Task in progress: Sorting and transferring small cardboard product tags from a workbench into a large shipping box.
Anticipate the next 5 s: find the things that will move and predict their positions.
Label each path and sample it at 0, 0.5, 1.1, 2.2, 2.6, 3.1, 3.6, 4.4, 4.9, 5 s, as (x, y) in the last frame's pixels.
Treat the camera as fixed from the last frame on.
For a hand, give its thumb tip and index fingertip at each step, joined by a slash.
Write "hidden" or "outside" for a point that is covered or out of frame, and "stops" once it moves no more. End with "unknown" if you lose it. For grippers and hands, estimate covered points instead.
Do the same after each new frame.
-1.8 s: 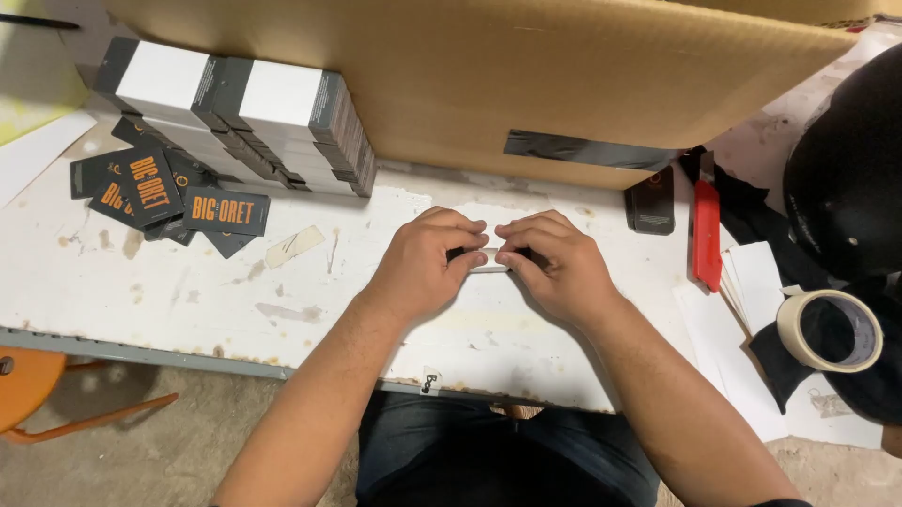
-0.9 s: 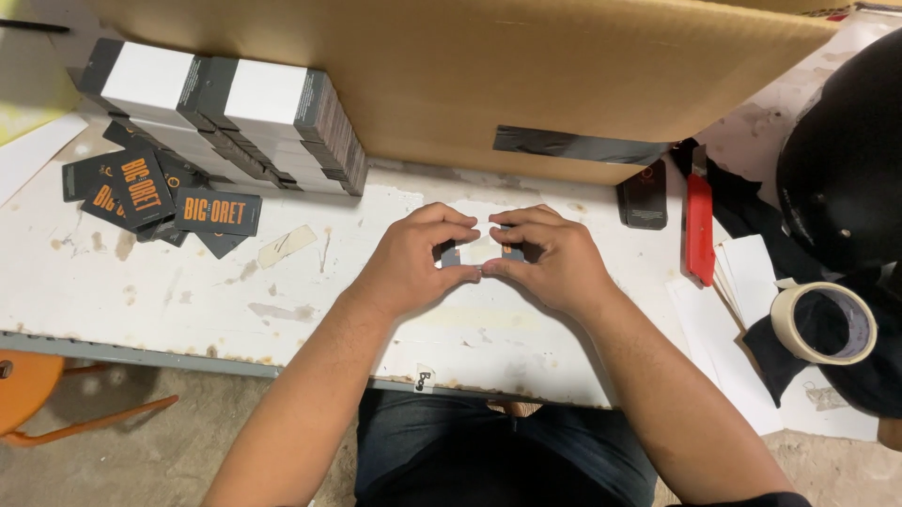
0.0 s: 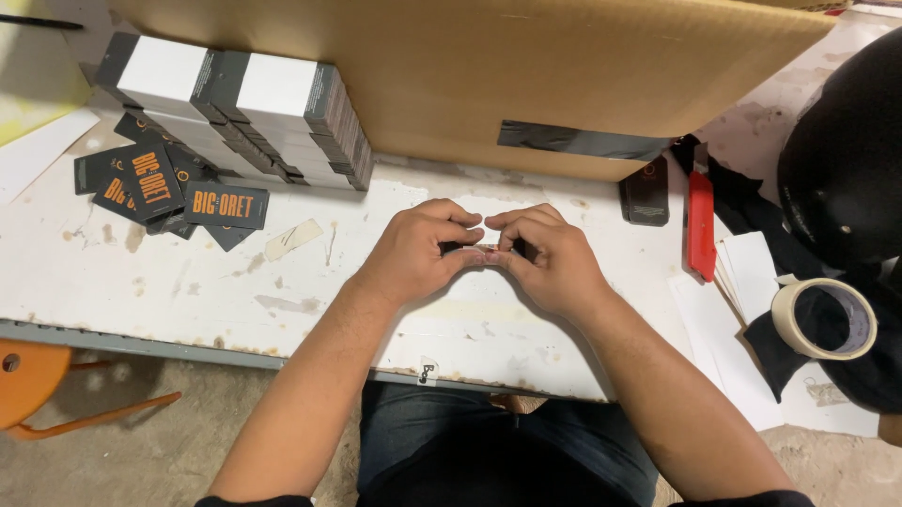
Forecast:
left hand: (488, 254)/(482, 237) (487, 248)/(486, 240) (477, 245)/(480, 233) (479, 250)/(476, 218) (482, 253)/(475, 210) (482, 252)/(472, 211) (480, 252)/(472, 213) (508, 268)/(496, 202) (498, 265)/(491, 210) (500, 265)/(494, 216)
right hand: (489, 256)/(503, 256) (489, 255)/(506, 257) (497, 248)/(505, 240) (488, 234)/(505, 197) (489, 245)/(497, 204) (495, 242)/(495, 198) (493, 239)/(497, 205) (480, 261)/(485, 215) (469, 253)/(472, 222) (472, 252)/(474, 224)

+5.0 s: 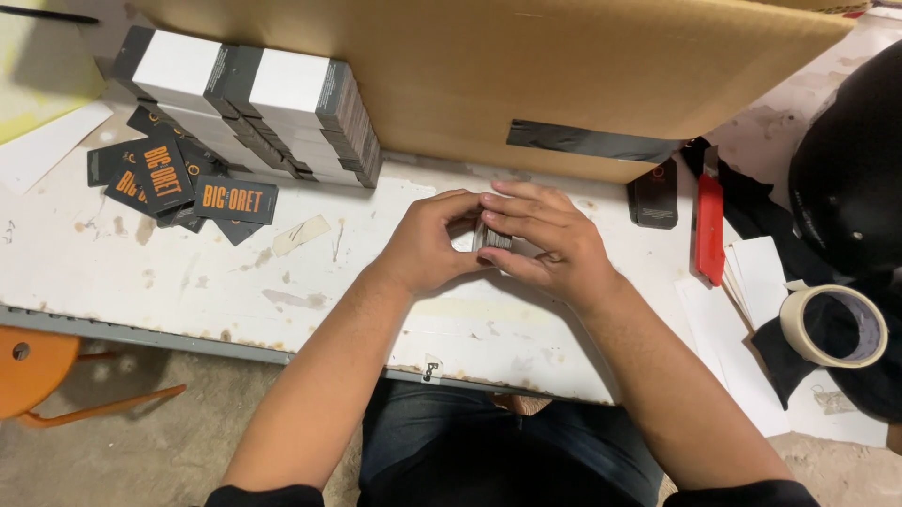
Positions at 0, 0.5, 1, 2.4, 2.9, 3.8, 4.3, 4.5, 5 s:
stack of black tags with white paper band: (492, 237) (494, 230) (493, 228) (474, 219) (478, 224) (479, 237) (497, 252) stops
left hand: (506, 262)/(501, 214) (512, 264)/(499, 211) (512, 263)/(503, 216) (501, 239)/(507, 207) (500, 242)/(512, 204) (488, 257)/(499, 185) (490, 279)/(515, 198) (494, 287)/(512, 196) (487, 284)/(501, 212)
right hand: (478, 249)/(482, 220) (475, 260)/(499, 177) (478, 259)/(495, 178) (560, 308)/(555, 297) (553, 316)/(557, 314) (556, 317)/(560, 314) (556, 314)/(558, 311) (549, 317)/(554, 305) (548, 318)/(557, 317)

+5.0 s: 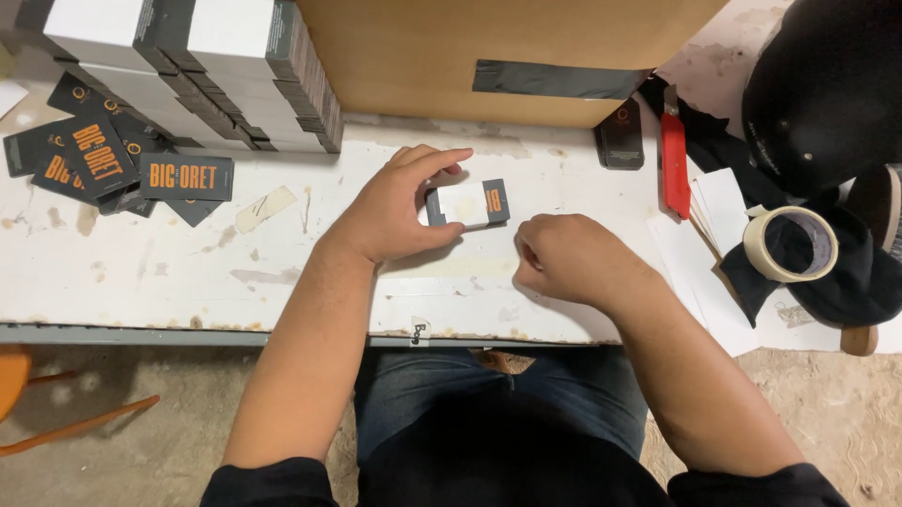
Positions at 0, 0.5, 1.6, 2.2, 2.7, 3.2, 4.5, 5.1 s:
stack of black tags with white paper band: (467, 204) (468, 207) (468, 206) (468, 206) (468, 205) (468, 205) (476, 223) (470, 221)
small piece of masking tape: hidden hidden hidden hidden (515, 267) (516, 266) (478, 211) (460, 216)
left hand: (464, 234)/(471, 158) (444, 204)/(456, 168) (456, 247)/(462, 180) (460, 240)/(464, 183) (464, 236)/(463, 185) (464, 238)/(464, 186) (443, 212)/(457, 203) (455, 208)/(448, 210)
right hand: (527, 262)/(535, 262) (539, 260)/(544, 267) (538, 277)/(533, 257) (523, 258)/(531, 268) (527, 257)/(535, 268) (532, 259)/(540, 268) (489, 199)/(491, 203) (468, 208)/(475, 214)

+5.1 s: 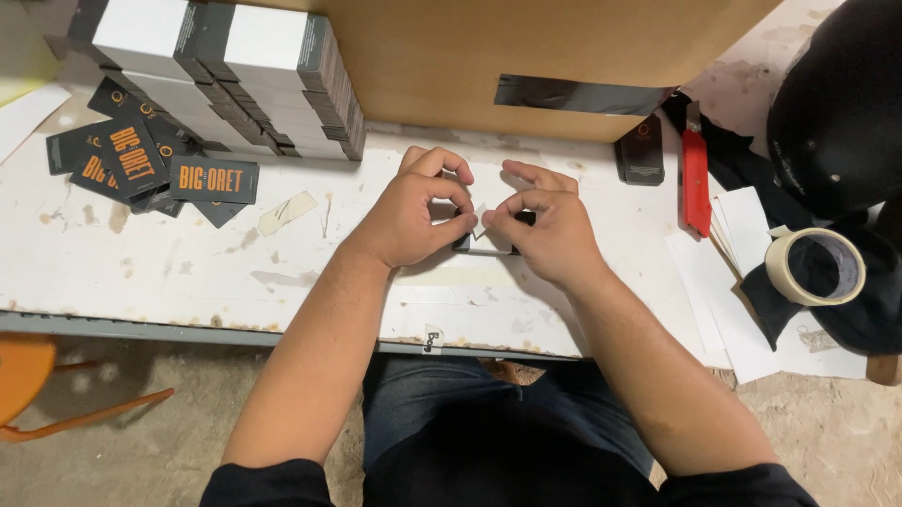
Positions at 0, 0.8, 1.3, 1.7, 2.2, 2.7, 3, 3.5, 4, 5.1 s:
left hand: (476, 219)/(469, 221) (476, 217)/(469, 224) (472, 218)/(470, 220) (468, 223)/(471, 217) (467, 220)/(473, 219) (480, 230)/(473, 229) (478, 228)/(474, 227) (476, 231)/(470, 230) (487, 262)/(476, 230) (481, 226)/(461, 138)
right hand: (489, 219)/(495, 225) (499, 219)/(500, 222) (498, 225)/(497, 227) (499, 221)/(497, 223) (494, 225)/(495, 229) (492, 231)/(501, 233) (501, 223)/(503, 209) (526, 259)/(489, 232) (521, 266)/(518, 195) (446, 298)/(482, 148)

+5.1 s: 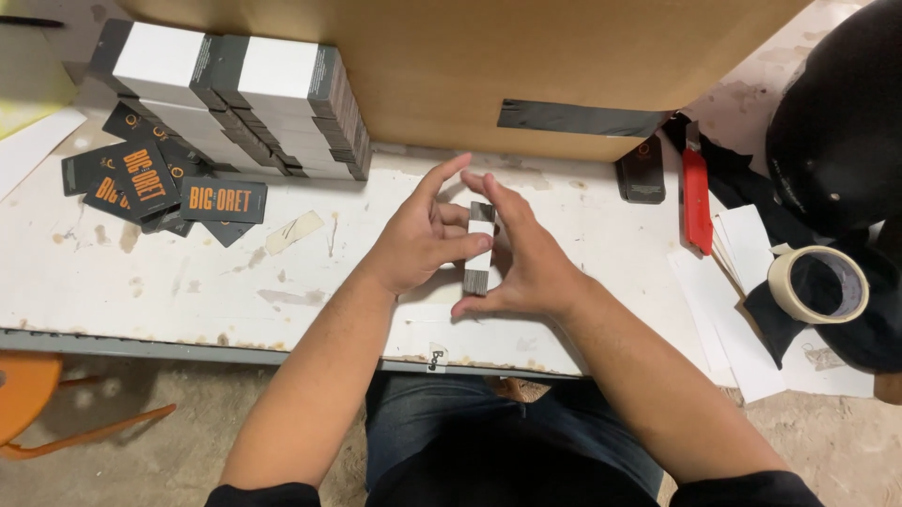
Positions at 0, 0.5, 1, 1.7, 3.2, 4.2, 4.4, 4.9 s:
stack of black tags with white paper band: (479, 248) (476, 257) (458, 201) (431, 193) (401, 161) stops
left hand: (487, 247)/(466, 160) (497, 260)/(483, 169) (468, 188)/(449, 154) (413, 207)/(379, 190) (408, 219)/(384, 186) (416, 232)/(421, 219) (414, 228)/(420, 215) (408, 224)/(418, 207)
right hand: (452, 318)/(488, 173) (446, 295)/(479, 186) (456, 244)/(515, 154) (464, 225)/(470, 184) (426, 187)/(440, 164) (644, 275)/(653, 259) (585, 279)/(590, 265) (568, 266)/(582, 238)

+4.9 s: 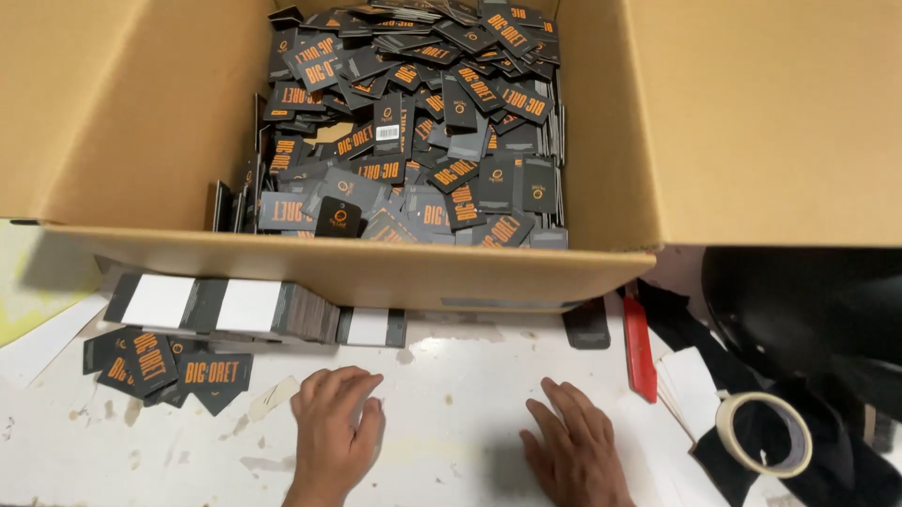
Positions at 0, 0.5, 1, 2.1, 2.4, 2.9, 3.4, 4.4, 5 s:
handful of loose black and orange tags: hidden hidden hidden (319, 218) (305, 232) (294, 235) (310, 199) (239, 71) (210, 83)
left hand: (371, 403)/(382, 383) (365, 421)/(374, 391) (354, 373)/(379, 359) (256, 258)/(271, 237) (273, 249)/(278, 231) (242, 261)/(256, 242) (268, 173)/(286, 172) (243, 53)/(214, 55) (196, 78)/(191, 59)
right hand: (523, 432)/(532, 408) (519, 443)/(530, 405) (388, 286)/(362, 271) (346, 205)/(345, 156) (298, 261)/(322, 243) (302, 266)/(314, 254) (311, 214)/(334, 210) (311, 62)/(340, 78) (304, 232)/(324, 173)

